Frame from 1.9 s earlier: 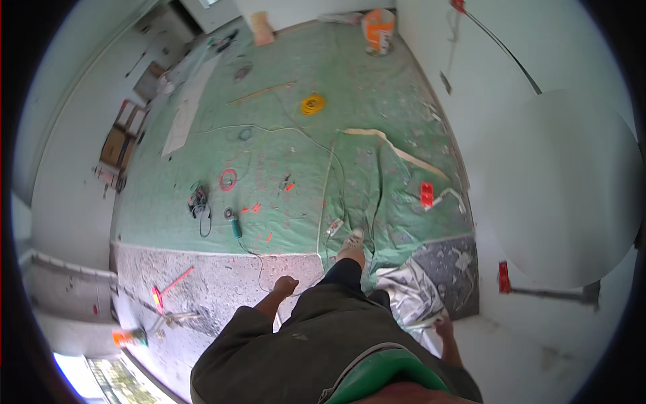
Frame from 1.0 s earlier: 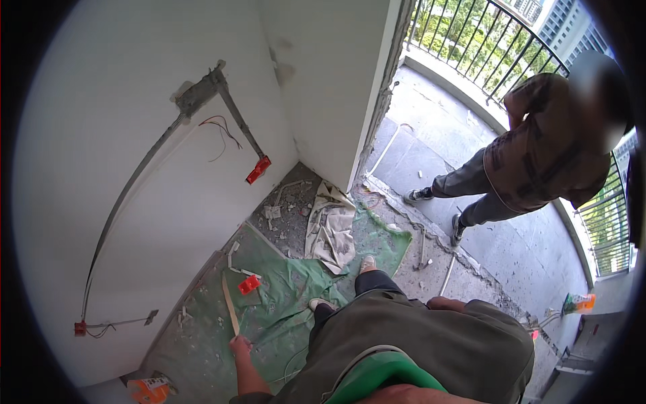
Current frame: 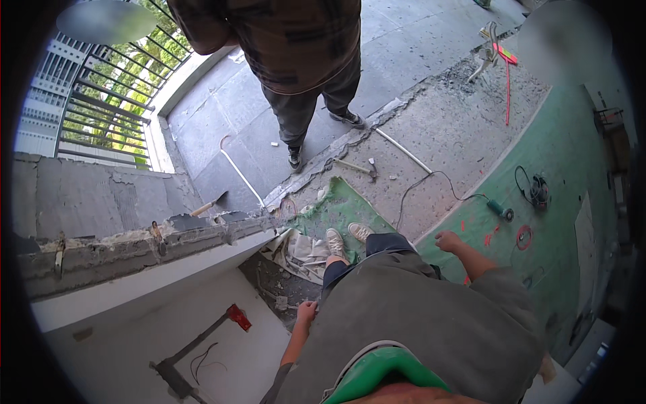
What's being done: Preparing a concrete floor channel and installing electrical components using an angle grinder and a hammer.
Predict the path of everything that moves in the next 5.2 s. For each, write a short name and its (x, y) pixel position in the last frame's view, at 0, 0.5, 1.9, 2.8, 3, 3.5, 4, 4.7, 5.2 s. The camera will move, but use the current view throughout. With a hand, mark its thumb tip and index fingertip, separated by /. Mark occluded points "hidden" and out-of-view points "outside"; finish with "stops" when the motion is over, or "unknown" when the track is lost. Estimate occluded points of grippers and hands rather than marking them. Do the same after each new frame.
left hand: (315, 302)/(314, 305) (330, 190)/(331, 191) (446, 122)/(440, 124) (537, 122)/(534, 119) (555, 128)/(553, 124) (574, 163)/(572, 161) (587, 205)/(586, 208) (578, 228)/(576, 227) (577, 260)/(576, 258)
right hand: (436, 244)/(438, 239) (459, 229)/(454, 235) (478, 250)/(479, 252) (526, 215)/(523, 222) (549, 225)/(545, 230) (518, 256)/(508, 263) (540, 195)/(539, 193) (548, 230)/(544, 231) (527, 298)/(518, 304)

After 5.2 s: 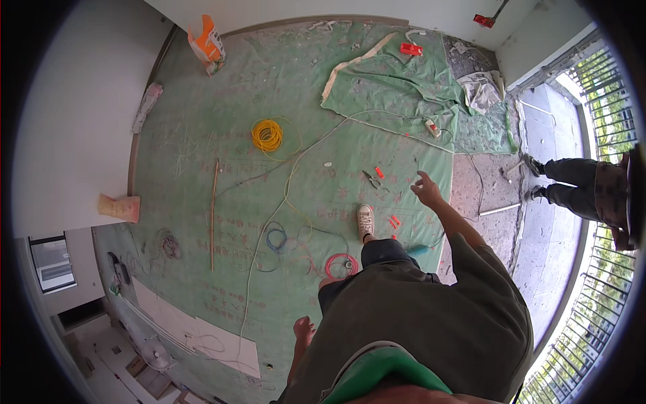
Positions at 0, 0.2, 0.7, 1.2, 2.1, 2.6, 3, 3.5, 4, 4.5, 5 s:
left hand: (309, 319)/(310, 318) (304, 296)/(302, 302) (281, 243)/(278, 243) (240, 169)/(242, 170) (265, 102)/(263, 104) (295, 40)/(293, 44) (316, 6)/(315, 10) (341, 1)/(340, 5) (422, 5)/(428, 5) (367, 37)/(370, 39) (392, 91)/(394, 90)
right hand: (412, 188)/(417, 171) (428, 202)/(435, 194) (446, 205)/(452, 202) (391, 171)/(392, 171) (398, 49)/(399, 53) (417, 73)/(425, 78) outside (405, 49)/(411, 52) (278, 102)/(280, 112) (260, 106)/(261, 114) (252, 120)/(253, 122)

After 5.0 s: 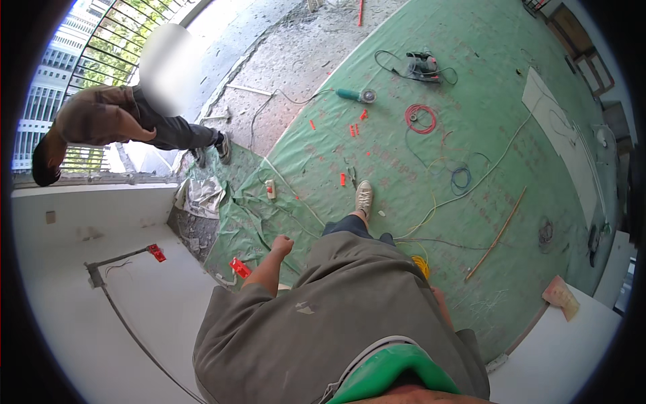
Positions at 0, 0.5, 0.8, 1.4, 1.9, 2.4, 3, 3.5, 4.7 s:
left hand: (294, 240)/(291, 240) (321, 190)/(317, 189) (327, 259)/(325, 261) (312, 289)/(316, 287) (288, 288)/(291, 287) (260, 285)/(263, 284) (259, 274)/(264, 275) (262, 221)/(265, 226) (207, 108)/(209, 112)
right hand: (428, 291)/(428, 289) (463, 218)/(462, 220) (447, 147)/(444, 147) (324, 155)/(326, 152) (302, 165)/(304, 160) (318, 172)/(323, 166) (336, 158)/(339, 156) (333, 95)/(332, 98) (330, 109)/(333, 112)

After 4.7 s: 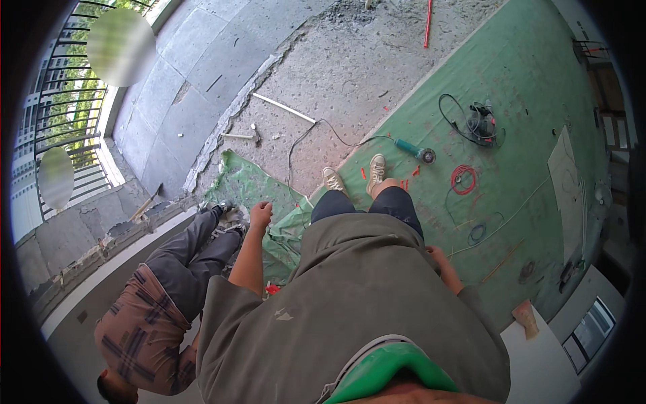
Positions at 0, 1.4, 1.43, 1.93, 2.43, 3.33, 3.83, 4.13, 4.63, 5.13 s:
red plastic electrical junction box: (273, 289) (273, 289) (273, 289) (273, 289) (273, 289) (275, 305) (283, 374) (288, 387) (293, 391) (294, 394)
left hand: (273, 205)/(272, 205) (370, 294)/(373, 291) (368, 299)/(371, 296) (398, 302)/(400, 300) (399, 319)/(402, 315) (356, 346)/(361, 343) (284, 375)/(283, 379) (280, 394)/(281, 390) (284, 402)/(284, 399) (287, 399)/outside
right hand: (424, 251)/(423, 247) (372, 190)/(367, 183) (371, 197)/(366, 191) (303, 249)/(303, 247) (288, 301)/(290, 299) (272, 302)/(273, 300) (274, 374)/(276, 371) (275, 393)/(275, 390) (281, 403)/(285, 402) outside

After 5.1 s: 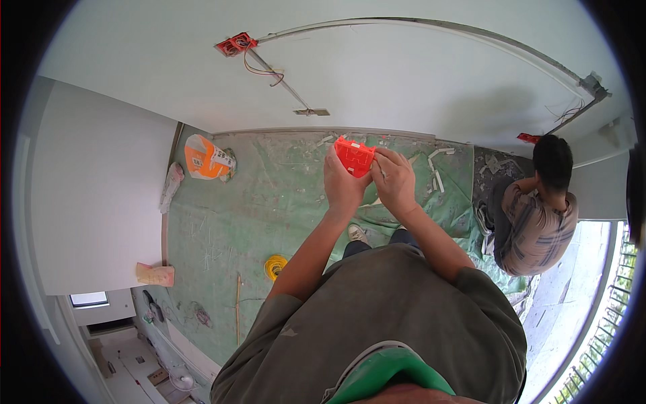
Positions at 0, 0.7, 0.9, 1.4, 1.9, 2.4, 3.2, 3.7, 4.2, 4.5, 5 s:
red plastic electrical junction box: (354, 158) (345, 157) (344, 167) (350, 190) (384, 208) (434, 211) (449, 156) stops
left hand: (374, 171)/(336, 144) (359, 172)/(330, 133) (354, 177)/(326, 138) (371, 206)/(370, 163) (413, 209)/(394, 177) (378, 241)/(372, 236) (328, 263)/(326, 261) (313, 272)/(316, 265) (358, 303)/(362, 296) (416, 338)/(420, 330) (441, 337)/(443, 330)
right hand: (379, 162)/(378, 155) (384, 180)/(382, 193) (385, 181)/(395, 173) (377, 187)/(384, 181) (392, 224)/(396, 216) (437, 209)/(433, 209) (432, 247)/(433, 248) (380, 373)/(374, 373) (361, 379)/(355, 380) (369, 403)/outside outside

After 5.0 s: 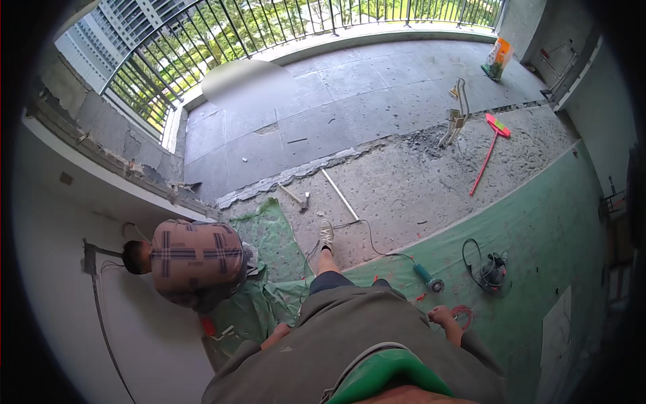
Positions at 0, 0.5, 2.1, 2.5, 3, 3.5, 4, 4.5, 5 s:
left hand: (292, 327)/(288, 326) (297, 159)/(296, 159) (359, 68)/(356, 70) (381, 64)/(379, 66) (429, 90)/(429, 93) (429, 96)/(428, 98) (470, 90)/(478, 108) (526, 113)/(538, 145) (522, 153)/(528, 171)
right hand: (430, 314)/(430, 317) (395, 276)/(397, 277) (417, 129)/(415, 130) (390, 130)/(390, 133) (363, 146)/(362, 146) (378, 156)/(376, 158) (379, 156)/(377, 157) (414, 229)/(410, 228) (410, 222)/(407, 227)

